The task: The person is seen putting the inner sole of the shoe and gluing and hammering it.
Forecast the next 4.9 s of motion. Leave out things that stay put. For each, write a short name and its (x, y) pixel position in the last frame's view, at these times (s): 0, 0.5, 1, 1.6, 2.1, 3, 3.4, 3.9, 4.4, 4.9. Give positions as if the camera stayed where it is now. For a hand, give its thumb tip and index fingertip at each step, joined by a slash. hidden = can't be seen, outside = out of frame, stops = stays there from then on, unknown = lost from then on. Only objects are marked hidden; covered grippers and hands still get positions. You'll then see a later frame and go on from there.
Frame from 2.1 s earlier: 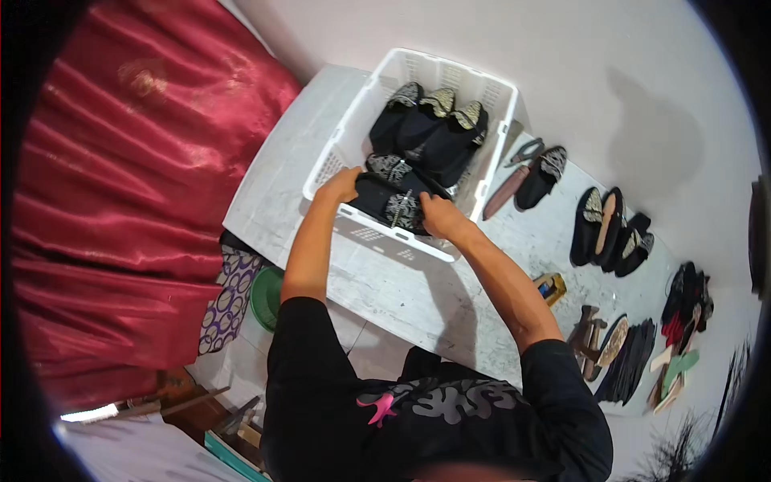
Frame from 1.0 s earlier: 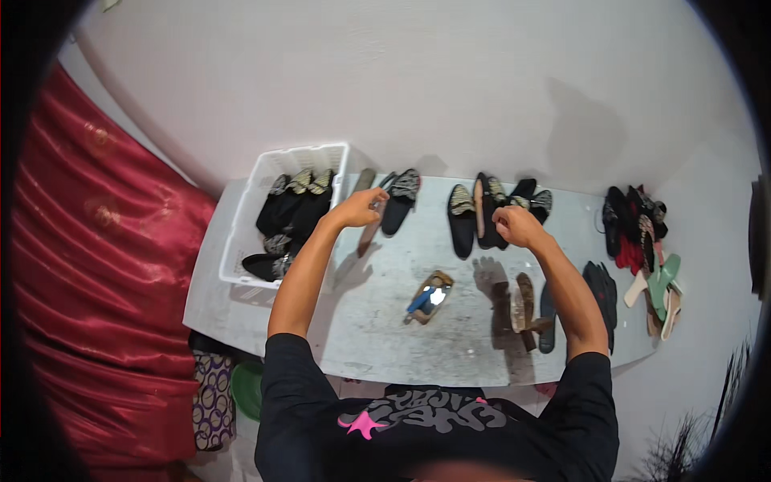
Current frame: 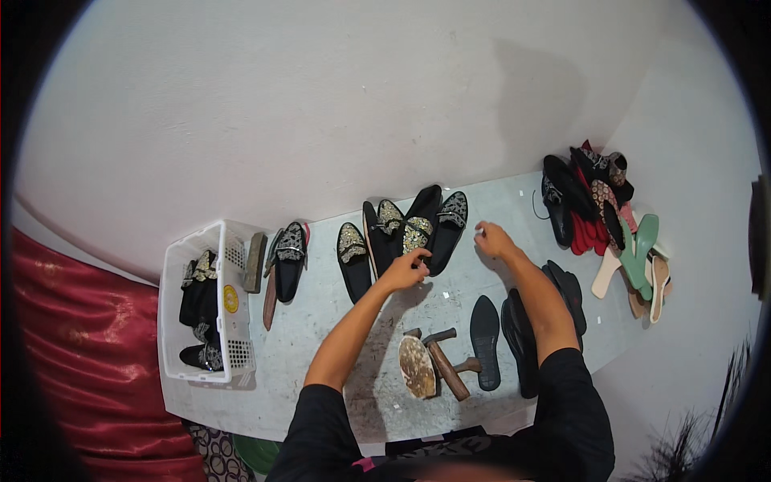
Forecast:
black embroidered loafer without outsole: (447, 231) (440, 232) (445, 221) (355, 284) (332, 378) (403, 375) (427, 333) (427, 323) (420, 324) (419, 328)
left hand: (426, 272)/(428, 258) (428, 283)/(427, 267) (402, 254)/(406, 256) (305, 273)/(304, 247) (328, 330)/(353, 315) (419, 381)/(422, 383) (409, 359)/(414, 357) (413, 342)/(420, 308) (409, 334)/(415, 306) (385, 320)/(407, 304)
right hand: (476, 241)/(477, 234) (447, 204)/(463, 206) (471, 188)/(474, 184) (428, 289)/(423, 273) (409, 339)/(421, 300) (448, 328)/(422, 337) (459, 340)/(435, 325) (448, 346)/(445, 303) (439, 351)/(448, 307) (430, 342)/(446, 305)

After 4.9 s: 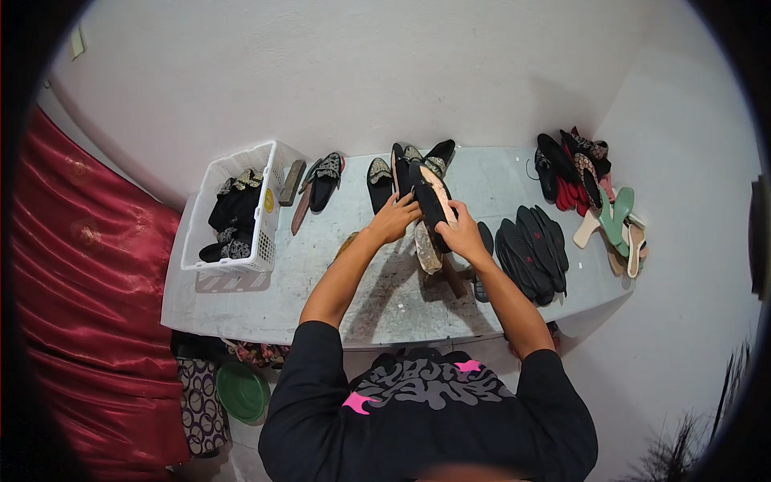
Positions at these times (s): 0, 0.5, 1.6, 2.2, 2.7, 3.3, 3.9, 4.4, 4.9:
black embroidered loafer without outsole: (434, 205) (431, 221) (428, 270) (429, 269) (430, 271) (428, 270) (426, 269) (428, 259) (428, 259)
left hand: (402, 223)/(422, 210) (397, 236)/(413, 229) (424, 236)/(424, 236) (421, 224)/(423, 227) (412, 225)/(419, 227) (417, 222)/(423, 227) (419, 221)/(418, 218) (508, 233)/(508, 224) (508, 241)/(502, 221)
right hand: (440, 225)/(453, 203) (441, 238)/(452, 218) (436, 275)/(452, 271) (424, 232)/(433, 228) (425, 237)/(433, 228) (431, 236)/(437, 231) (431, 238)/(439, 229) (525, 266)/(528, 263) (527, 287)/(537, 278)

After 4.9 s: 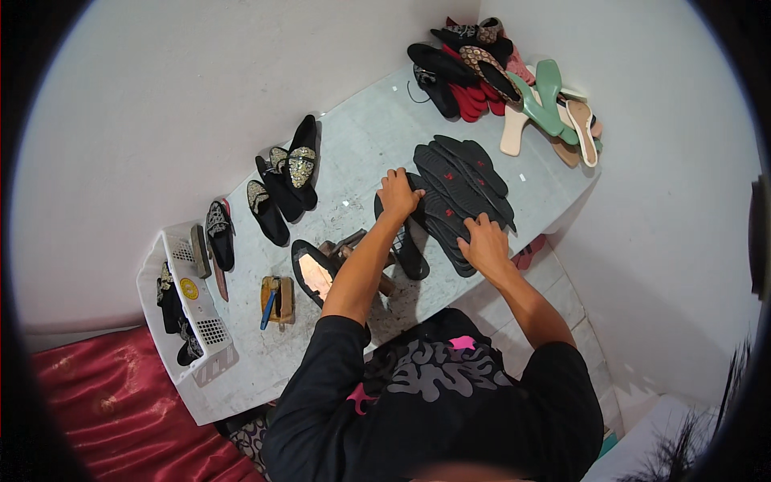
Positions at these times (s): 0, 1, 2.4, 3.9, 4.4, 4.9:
black rubber outsole: (431, 223) (325, 205) (225, 333) (235, 317) stops
blue-handled glue brush: (269, 308) (269, 308) (270, 308) (276, 275) stops
left hand: (420, 192)/(402, 174) (322, 189)/(306, 176) (193, 334)/(216, 303) (212, 316)/(234, 294) stops
right hand: (461, 243)/(469, 226) (354, 245)/(350, 235) (272, 315)/(266, 311) (275, 277)/(274, 273) stops

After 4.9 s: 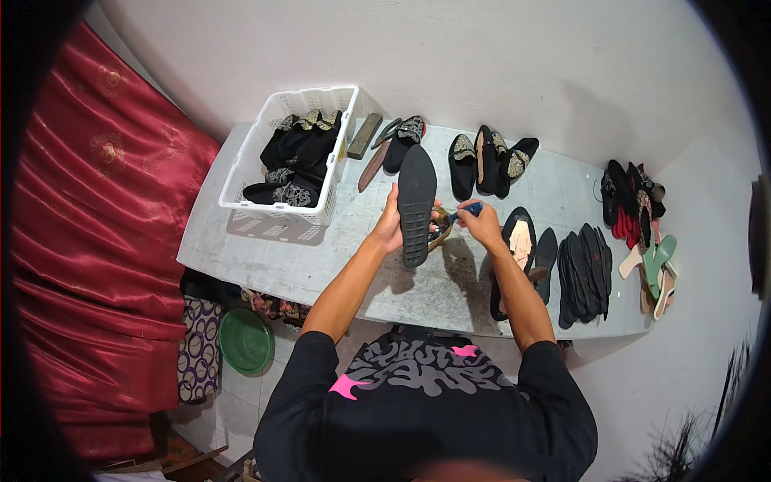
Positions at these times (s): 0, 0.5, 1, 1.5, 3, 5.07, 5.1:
black rubber outsole: (416, 205) (437, 209) (456, 213) (458, 217) (507, 240) (535, 247) (536, 247)
blue-handled glue brush: (461, 212) (503, 167) (510, 189) (526, 180) (556, 226) (598, 212) (600, 210)
left hand: (391, 182)/(431, 189) (419, 182)/(458, 197) (433, 179)/(480, 196) (438, 183)/(481, 202) (490, 204)/(530, 227) (511, 206)/(553, 233) (513, 206)/(554, 232)
right hand: (462, 209)/(461, 208) (515, 165)/(512, 160) (521, 186)/(517, 181) (530, 184)/(525, 178) (567, 216)/(561, 213) (593, 214)/(587, 212) (596, 213)/(590, 210)

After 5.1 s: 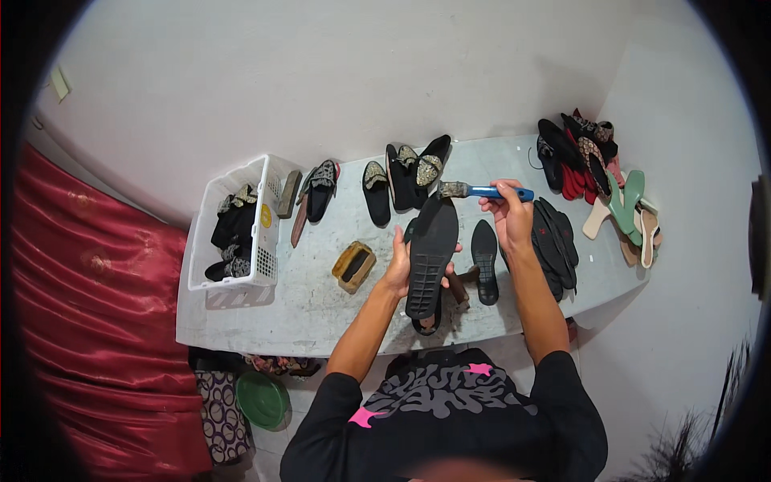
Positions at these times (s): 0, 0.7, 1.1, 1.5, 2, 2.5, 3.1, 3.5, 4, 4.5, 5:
black rubber outsole: (431, 255) (425, 252) (422, 252) (422, 252) (425, 251) (419, 246) (417, 241) (419, 236) (413, 229) stops
blue-handled glue brush: (484, 192) (454, 239) (451, 244) (450, 250) (452, 233) (450, 239) (451, 250) (448, 252) (443, 274) (446, 265) (460, 265)
left hand: (390, 225)/(450, 232) (400, 220)/(444, 224) (396, 220)/(441, 224) (393, 220)/(442, 226) (393, 219)/(443, 224) (389, 213)/(437, 214) (384, 203)/(433, 205) (386, 200)/(435, 201) (379, 198)/(425, 193) (376, 194)/(423, 187) (382, 193)/(427, 185)
right hand: (487, 194)/(481, 194) (473, 219)/(466, 220) (465, 228)/(458, 229) (462, 233)/(454, 237) (466, 227)/(457, 228) (462, 231)/(454, 234) (467, 237)/(457, 239) (464, 240)/(454, 243) (456, 254)/(449, 260) (459, 249)/(453, 256) (469, 250)/(463, 256)

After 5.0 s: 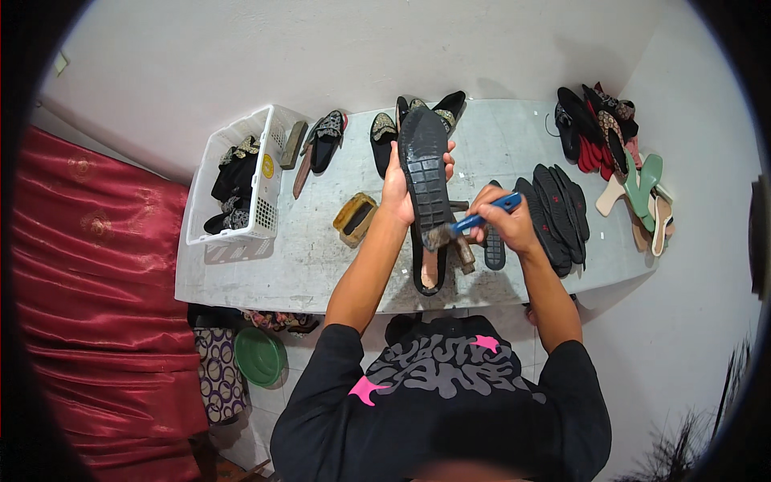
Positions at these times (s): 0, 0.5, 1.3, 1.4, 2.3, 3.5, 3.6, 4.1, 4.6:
black rubber outsole: (425, 175) (430, 178) (426, 175) (422, 175) (448, 194) (456, 202) (454, 203) (461, 198) (463, 197)
blue-handled glue brush: (471, 222) (472, 217) (474, 228) (485, 223) (528, 172) (522, 155) (497, 187) (531, 155) (509, 185)
left hand: (391, 140)/(441, 135) (395, 142)/(447, 138) (392, 142)/(440, 135) (391, 143)/(438, 136) (416, 162)/(468, 172) (425, 166)/(479, 182) (425, 166)/(479, 183) (435, 161)/(482, 177) (440, 159)/(485, 176)
right hand: (483, 207)/(475, 213) (485, 205)/(478, 213) (489, 215)/(483, 221) (493, 214)/(488, 218) (549, 167)/(539, 166) (537, 155)/(527, 158) (522, 166)/(514, 171) (542, 152)/(532, 158) (530, 168)/(522, 172)

